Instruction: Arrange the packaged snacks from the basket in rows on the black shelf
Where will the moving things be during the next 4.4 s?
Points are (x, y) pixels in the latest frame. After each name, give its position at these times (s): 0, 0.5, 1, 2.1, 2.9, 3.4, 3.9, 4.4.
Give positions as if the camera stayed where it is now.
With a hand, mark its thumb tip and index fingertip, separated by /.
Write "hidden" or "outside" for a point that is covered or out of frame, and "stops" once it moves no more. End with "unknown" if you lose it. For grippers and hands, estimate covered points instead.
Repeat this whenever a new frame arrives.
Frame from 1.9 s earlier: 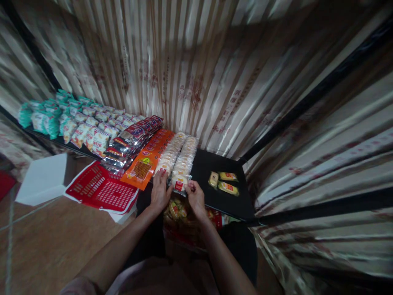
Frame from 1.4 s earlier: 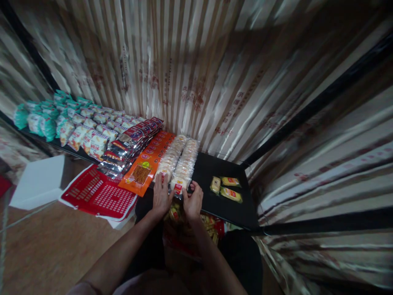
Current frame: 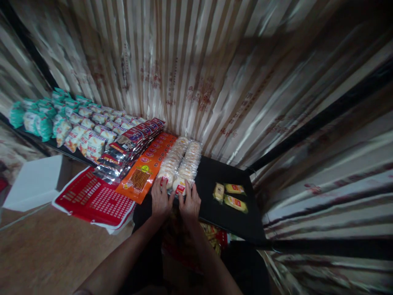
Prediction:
left hand: (173, 191)/(166, 179) (179, 187)/(172, 174) (179, 185)/(174, 172) (180, 187)/(178, 173) (182, 189)/(179, 174) (181, 187)/(177, 173) (178, 189)/(170, 175) (180, 196)/(180, 182)
right hand: (180, 193)/(186, 182) (184, 192)/(192, 181) (194, 174)/(197, 170) unknown

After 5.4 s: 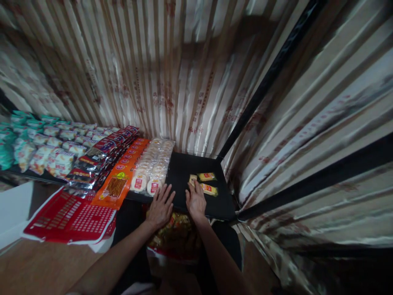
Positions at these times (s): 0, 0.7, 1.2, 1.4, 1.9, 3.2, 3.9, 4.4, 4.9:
small yellow snack packet: (193, 180) (193, 180) (193, 180) (192, 181) (191, 182) (188, 172) (181, 151) (177, 148) (177, 149)
left hand: (172, 204)/(176, 192) (165, 189)/(167, 179) (164, 190)/(167, 180) (165, 192)/(168, 181) (183, 192)/(187, 183) (184, 176)/(184, 172) unknown
right hand: (188, 190)/(188, 182) (174, 151)/(177, 151) (175, 151)/(176, 150) (185, 163)/(187, 158) (191, 193)/(188, 185) (188, 170)/(189, 168) (181, 152)/(183, 151) (178, 153)/(180, 152) (187, 156)/(185, 151)

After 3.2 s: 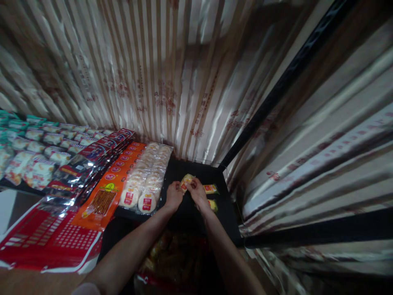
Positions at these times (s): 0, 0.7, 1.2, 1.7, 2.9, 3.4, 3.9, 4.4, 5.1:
small yellow snack packet: (185, 184) (179, 158) (175, 154) stops
small yellow snack packet: (209, 188) (209, 188) (209, 188) (209, 188) (194, 171) (187, 159) (183, 156) stops
right hand: (186, 182)/(187, 179) (179, 159)/(181, 157) (176, 160)/(177, 158) (185, 164)/(184, 159) (195, 173)/(202, 167) (188, 161)/(192, 156) (184, 159)/(186, 156) (186, 162)/(187, 157) (216, 208)/(219, 202)

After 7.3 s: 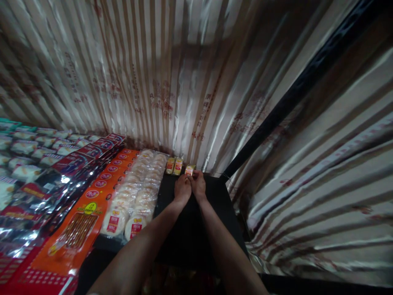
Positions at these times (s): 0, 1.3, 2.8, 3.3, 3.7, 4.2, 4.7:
small yellow snack packet: hidden hidden hidden hidden outside outside (176, 252)
left hand: (187, 180)/(189, 176) (183, 193)/(186, 189) (150, 271)/(154, 267) (153, 284)/(157, 279) outside/(155, 280) (143, 279)/(149, 274) (174, 238)/(175, 234)
right hand: (190, 175)/(193, 173) (190, 189)/(190, 185) (162, 287)/(156, 268) (160, 285)/(155, 267) outside/(147, 279) outside/(152, 278) (179, 254)/(177, 238)

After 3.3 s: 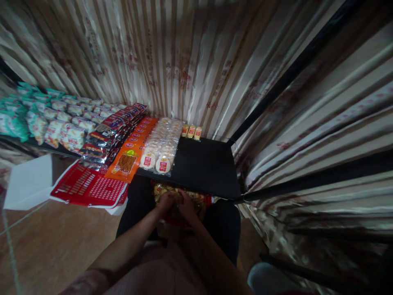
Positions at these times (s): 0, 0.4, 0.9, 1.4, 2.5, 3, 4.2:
small yellow snack packet: hidden (173, 198) (179, 193) (193, 174) (211, 138) (208, 133) (205, 135)
left hand: (175, 198)/(178, 197) (174, 203)/(176, 197) (173, 186)/(176, 185) (191, 171)/(192, 170) (206, 153)/(209, 143) (202, 149)/(204, 139) (204, 165)/(208, 161)
right hand: (180, 199)/(176, 191) (179, 200)/(172, 194) (179, 199)/(178, 188) (195, 178)/(193, 172) (211, 143)/(214, 142) (209, 138)/(210, 138) (207, 160)/(205, 157)

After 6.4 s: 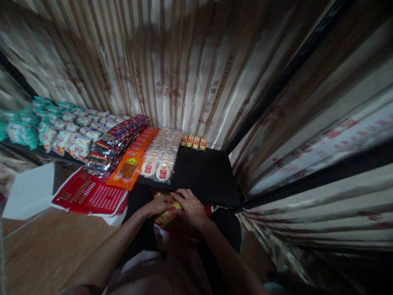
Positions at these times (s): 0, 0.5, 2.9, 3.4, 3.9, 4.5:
small yellow snack packet: (176, 205) (181, 194) (183, 143) stops
left hand: (171, 208)/(174, 212) (176, 180)/(180, 184) (190, 156)/(190, 154) (188, 197)/(190, 191) (181, 215)/(183, 211) (174, 209)/(182, 201)
right hand: (175, 209)/(171, 194) (183, 196)/(180, 189) (188, 160)/(186, 156) (191, 198)/(187, 190) (189, 217)/(184, 207) (186, 216)/(184, 205)

